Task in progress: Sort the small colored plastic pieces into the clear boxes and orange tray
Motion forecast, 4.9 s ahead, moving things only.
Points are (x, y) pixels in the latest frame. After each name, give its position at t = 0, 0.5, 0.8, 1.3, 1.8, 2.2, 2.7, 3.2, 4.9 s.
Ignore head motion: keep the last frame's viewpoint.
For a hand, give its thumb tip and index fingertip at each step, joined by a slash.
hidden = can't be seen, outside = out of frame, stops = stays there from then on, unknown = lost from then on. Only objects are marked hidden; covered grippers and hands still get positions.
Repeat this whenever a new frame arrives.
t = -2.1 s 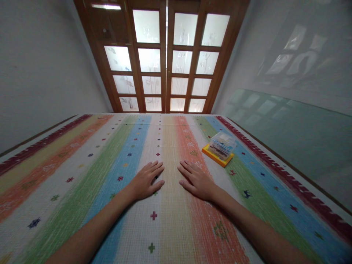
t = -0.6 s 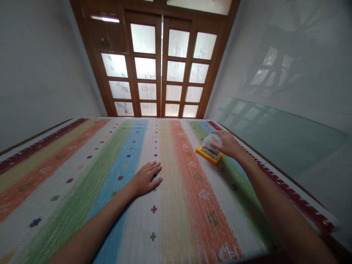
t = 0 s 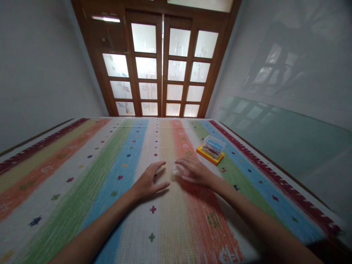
small clear plastic box: (178, 171) (163, 176) (163, 177) (169, 178) (144, 159) (122, 149) (128, 150) (127, 148) (103, 160)
yellow plastic pieces: hidden hidden hidden (166, 177) (148, 163) (120, 155) (124, 157) stops
left hand: (167, 183)/(167, 164) (164, 182)/(167, 172) (163, 182)/(166, 171) (165, 184)/(167, 166) (143, 165)/(143, 150) (116, 157)/(120, 144) (118, 160)/(128, 150) (116, 157)/(124, 150) (100, 167)/(94, 170)
right hand: (179, 175)/(174, 166) (168, 182)/(165, 181) (166, 181)/(161, 179) (174, 160)/(174, 157) (180, 164)/(179, 166) (181, 166)/(178, 170) (181, 167)/(178, 170) (180, 168)/(178, 171) (180, 170)/(180, 174)

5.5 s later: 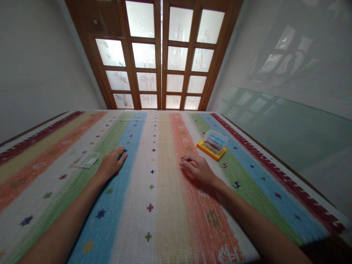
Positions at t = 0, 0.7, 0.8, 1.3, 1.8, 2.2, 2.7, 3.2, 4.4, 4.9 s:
clear hinged plastic box: (216, 138) (215, 138) (215, 138) (202, 142) (170, 176) (165, 176) (164, 176) (169, 176) (109, 144) (116, 142)
blue plastic pieces: (216, 139) (216, 139) (216, 139) (202, 142) (170, 176) (164, 176) (163, 177) (168, 177) (110, 147) (115, 150)
left hand: (125, 154)/(125, 150) (116, 151)/(114, 148) (108, 153)/(109, 149) (101, 157)/(103, 157) (158, 182)/(160, 165) (163, 184)/(164, 169) (164, 184)/(163, 167) (161, 182)/(162, 163) (107, 151)/(99, 134) (109, 153)/(112, 138)
right hand: (184, 162)/(182, 164) (211, 141)/(218, 133) (212, 141)/(218, 135) (200, 149)/(204, 141) (174, 184)/(170, 170) (171, 184)/(167, 173) (170, 181)/(166, 172) (180, 161)/(175, 162) (177, 164)/(176, 168) (176, 164)/(176, 169)

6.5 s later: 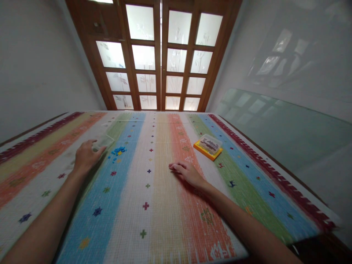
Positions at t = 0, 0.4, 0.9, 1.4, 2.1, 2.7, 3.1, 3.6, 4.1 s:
clear hinged plastic box: (210, 143) (210, 143) (210, 143) (210, 143) (210, 143) (210, 143) (210, 142) (207, 142) (171, 171)
brown plastic pieces: (210, 144) (210, 144) (210, 144) (210, 144) (210, 144) (210, 144) (210, 143) (208, 144) (172, 170)
left hand: (105, 147)/(96, 143) (103, 151)/(97, 154) (98, 153)/(92, 149) (96, 153)/(92, 150) (127, 153)/(123, 145) (124, 151)/(125, 146) (126, 149)/(126, 149) stops
right hand: (172, 166)/(171, 170) (172, 166)/(170, 170) (172, 167)/(170, 171) (172, 168)/(169, 171) (172, 169)/(169, 171) (204, 145)/(201, 145) (205, 144)/(212, 136) (201, 144)/(209, 136) (174, 177)/(170, 163)

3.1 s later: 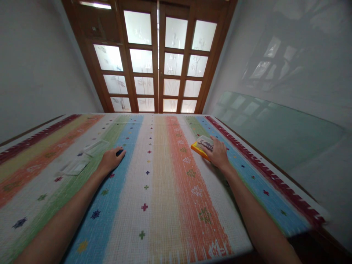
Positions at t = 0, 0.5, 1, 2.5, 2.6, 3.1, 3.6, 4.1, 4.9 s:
clear hinged plastic box: (206, 143) (203, 143) (169, 171) (162, 170) (163, 171) (164, 172) stops
brown plastic pieces: (207, 144) (204, 145) (171, 172) hidden hidden (166, 174) (166, 173) (166, 174) (169, 174)
left hand: (124, 152)/(124, 151) (124, 152)/(124, 152) (124, 152)/(124, 152) (157, 175)/(158, 159) (143, 168)/(146, 157) (118, 160)/(117, 150) (124, 157)/(125, 149) (126, 154)/(126, 150) (124, 152)/(127, 150)
right hand: (202, 145)/(209, 137) (198, 145)/(205, 137) (172, 178)/(168, 165) (166, 178)/(162, 170) (167, 179)/(162, 171) (171, 173)/(166, 169) (172, 171)/(168, 166) (171, 172)/(168, 169) (174, 171)/(169, 166)

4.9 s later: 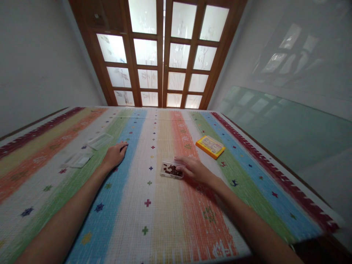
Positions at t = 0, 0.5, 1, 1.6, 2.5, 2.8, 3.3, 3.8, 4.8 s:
clear hinged plastic box: (172, 170) (173, 171) (174, 174) (151, 152) (110, 137) (115, 136) (118, 138) (118, 137) (122, 129)
brown plastic pieces: (172, 170) (174, 171) (175, 175) (153, 153) (109, 141) (110, 143) (115, 146) stops
left hand: (127, 147)/(130, 144) (166, 175)/(163, 151) (167, 180)/(164, 151) (148, 156)/(144, 138) (108, 145)/(107, 129) (108, 147)/(112, 131) (108, 149)/(115, 134) (107, 147)/(115, 135) (125, 134)/(117, 121)
right hand: (178, 168)/(173, 162) (178, 166)/(174, 164) (182, 156)/(180, 161) (180, 157)/(177, 161) (177, 162)/(176, 167) (177, 162)/(175, 168) (176, 163)/(175, 169) stops

